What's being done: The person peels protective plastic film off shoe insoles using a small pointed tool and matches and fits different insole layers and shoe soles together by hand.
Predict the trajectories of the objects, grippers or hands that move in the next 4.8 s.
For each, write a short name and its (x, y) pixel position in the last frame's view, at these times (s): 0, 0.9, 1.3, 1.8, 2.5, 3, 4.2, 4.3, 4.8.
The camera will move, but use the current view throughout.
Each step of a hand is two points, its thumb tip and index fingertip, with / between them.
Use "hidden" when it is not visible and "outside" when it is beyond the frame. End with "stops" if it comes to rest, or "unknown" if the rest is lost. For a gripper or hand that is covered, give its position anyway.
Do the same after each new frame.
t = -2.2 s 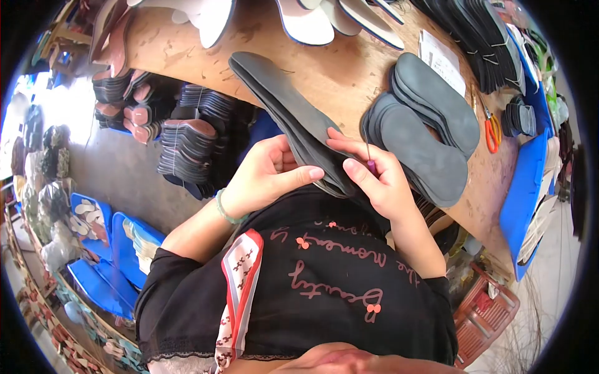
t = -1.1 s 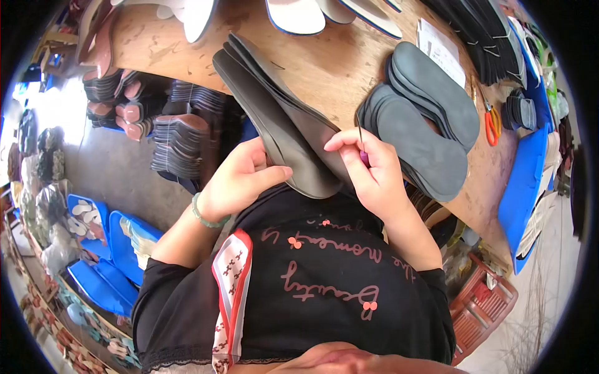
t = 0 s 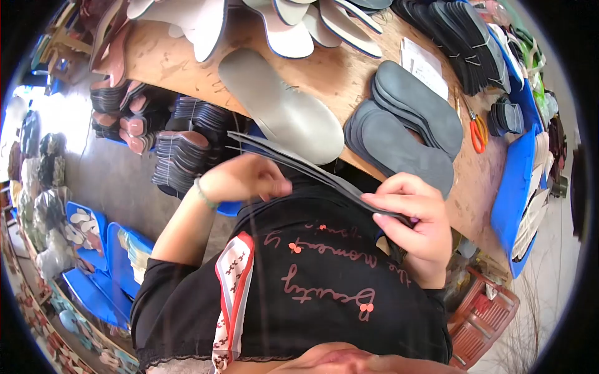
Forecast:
purple-handled awl: (413, 220) (431, 177) (476, 201) (503, 232) (500, 234) (494, 233) (467, 241) (472, 244) (459, 249)
thin bunch of grey insoles: (318, 172) (351, 129) (420, 166) (453, 194) (457, 198) (457, 201) (439, 211) (443, 213) (445, 215)
left hand: (287, 190)/(284, 183) (374, 216)/(384, 124) (415, 239)/(408, 128) (415, 224)/(454, 159) (417, 222)/(456, 164) (415, 223)/(460, 172) (423, 204)/(420, 201) (426, 212)/(422, 205) (426, 223)/(427, 216)
right hand: (381, 221)/(364, 199) (371, 185)/(396, 124) (434, 190)/(441, 173) (483, 220)/(481, 215) (485, 223)/(482, 216) (485, 224)/(479, 225) (450, 224)/(447, 224) (452, 225)/(452, 223) (446, 227)/(447, 236)

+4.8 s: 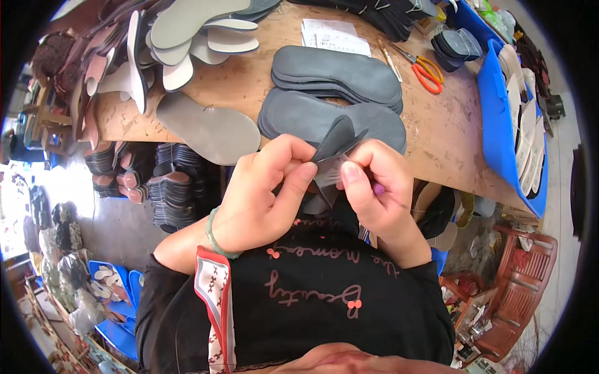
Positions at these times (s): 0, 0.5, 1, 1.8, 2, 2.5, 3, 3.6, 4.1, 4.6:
purple-handled awl: (379, 189) (384, 188) (375, 193) (393, 205) (428, 201) hidden hidden (386, 188) (398, 161) hidden
thin bunch of grey insoles: (334, 154) (322, 166) (323, 187) (288, 181) (236, 172) (180, 203) (150, 191) (321, 151) (323, 96) (301, 105)
clear plastic film: (331, 172) (331, 157) (329, 183) (338, 186) (355, 179) (330, 204) hidden hidden hidden hidden
torn scrap of clear plastic film: hidden hidden hidden hidden hidden hidden (223, 181) (372, 175) (371, 118) (382, 129)
left hand: (312, 171)/(309, 162) (313, 151)/(295, 171) (319, 168)/(311, 174) (244, 157)/(276, 151) (130, 155)/(152, 132) (60, 179)/(77, 147) (64, 151)/(74, 118) (244, 40)/(305, 42) (341, 139)/(345, 111) (309, 131)/(307, 101)
right hand: (340, 166)/(352, 178) (345, 169)/(348, 183) (325, 177)/(352, 187) (363, 176)/(375, 194) (411, 171)/(412, 191) (385, 205)/(387, 212) (358, 226)/(359, 226) (346, 200)/(359, 161) (369, 128)/(388, 125) (404, 121)/(412, 103)

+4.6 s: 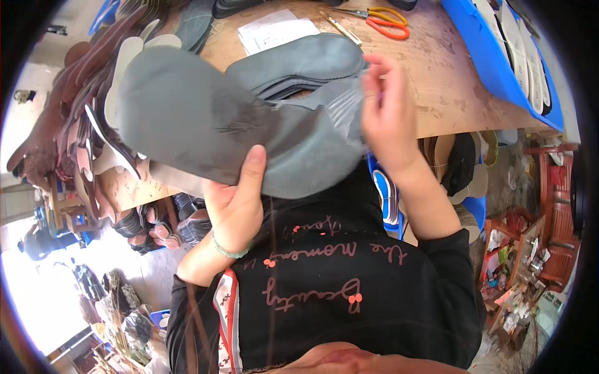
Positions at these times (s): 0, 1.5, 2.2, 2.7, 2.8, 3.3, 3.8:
purple-handled awl: hidden (404, 181) (410, 142) (412, 119) (356, 143) (244, 200) (230, 156)
thin bunch of grey insoles: (243, 131) (273, 146) (310, 119) (296, 119) stops
thin bunch of grey insoles: (178, 179) (178, 179) (178, 179) (184, 170) (186, 173) (167, 191) (141, 203)
left hand: (258, 154)/(243, 126) (276, 166)/(264, 120) (253, 133)/(232, 109) (226, 197)/(198, 165) (219, 204)/(201, 176) (196, 212)/(186, 209) (165, 210)/(153, 207)
right hand: (365, 90)/(364, 67) (377, 191)/(351, 143) (382, 109)/(384, 93) (373, 111)/(376, 90) (319, 152)/(313, 137) (240, 193)/(215, 186) (206, 173)/(203, 166)

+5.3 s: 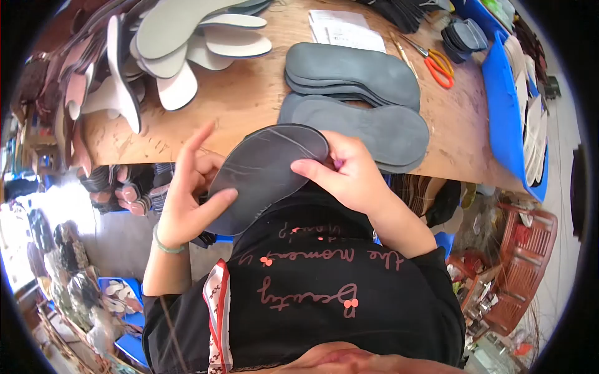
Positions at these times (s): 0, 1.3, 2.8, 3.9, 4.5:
purple-handled awl: hidden (318, 190) (336, 209) (315, 236) (332, 223)
thin bunch of grey insoles: (265, 176) (177, 148) (187, 218) (139, 297) (149, 334)
left hand: (231, 189)/(224, 137) (239, 169)/(243, 94) (263, 191)/(274, 138) (243, 175)/(252, 181) (239, 192)/(229, 184)
right hand: (295, 177)/(291, 156) (269, 138)/(266, 124) (284, 165)/(281, 159) (269, 177)/(259, 184) (256, 193)/(267, 185)

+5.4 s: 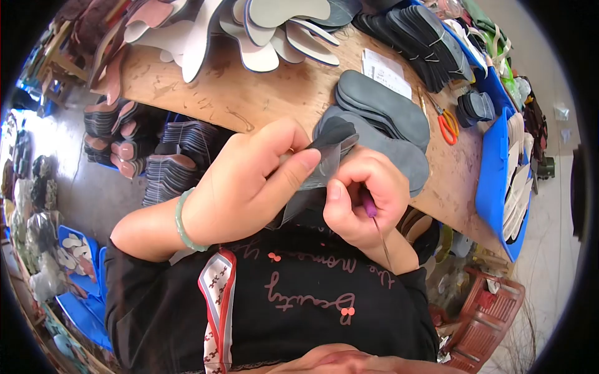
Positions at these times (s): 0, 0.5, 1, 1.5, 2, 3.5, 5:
purple-handled awl: (373, 216) (369, 194) (353, 188) (363, 190) (335, 183) hidden (464, 138)
thin bunch of grey insoles: (318, 168) (318, 155) (297, 180) (265, 145) (255, 156) (99, 104) (399, 115)
clear plastic film: (325, 166) (311, 169) (307, 182) (303, 145) (300, 160) (389, 245) hidden
left hand: (308, 164)/(295, 158) (298, 158)/(287, 149) (313, 160)/(294, 156) (255, 116)/(248, 115) (273, 121)/(277, 116) (40, 119)/(48, 94) (391, 120)/(388, 97)
right hand: (321, 185)/(335, 183) (325, 168)/(331, 175) (319, 168)/(344, 183) (331, 191)/(338, 197) (283, 176)/(320, 191) (402, 247)/(407, 251) (459, 121)/(457, 116)

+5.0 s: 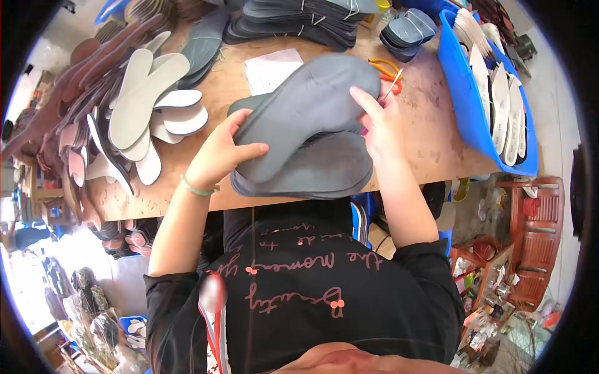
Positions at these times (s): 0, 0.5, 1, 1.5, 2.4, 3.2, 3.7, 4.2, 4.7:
purple-handled awl: (385, 96) (355, 81) (331, 71) (282, 45) (289, 47) stops
brown shoe sole with white top: (108, 156) (108, 156) (108, 156) (108, 156) (108, 156) (105, 147) (93, 200) (184, 200) (405, 111)
left hand: (268, 149)/(264, 118) (271, 133)/(252, 97) (223, 324)/(274, 313) (247, 346)/(267, 338) (239, 365)/(257, 353) (114, 161)/(102, 151) (97, 199)/(94, 175) (146, 212)/(174, 155) (221, 338)/(190, 262)
right hand: (356, 87)/(358, 78) (347, 117)/(362, 98) (326, 74)/(320, 61) (289, 52)/(279, 46) (284, 124)/(285, 90) (285, 134)/(286, 85) (311, 153)/(309, 123) (238, 254)/(212, 207) (408, 138)/(388, 121)

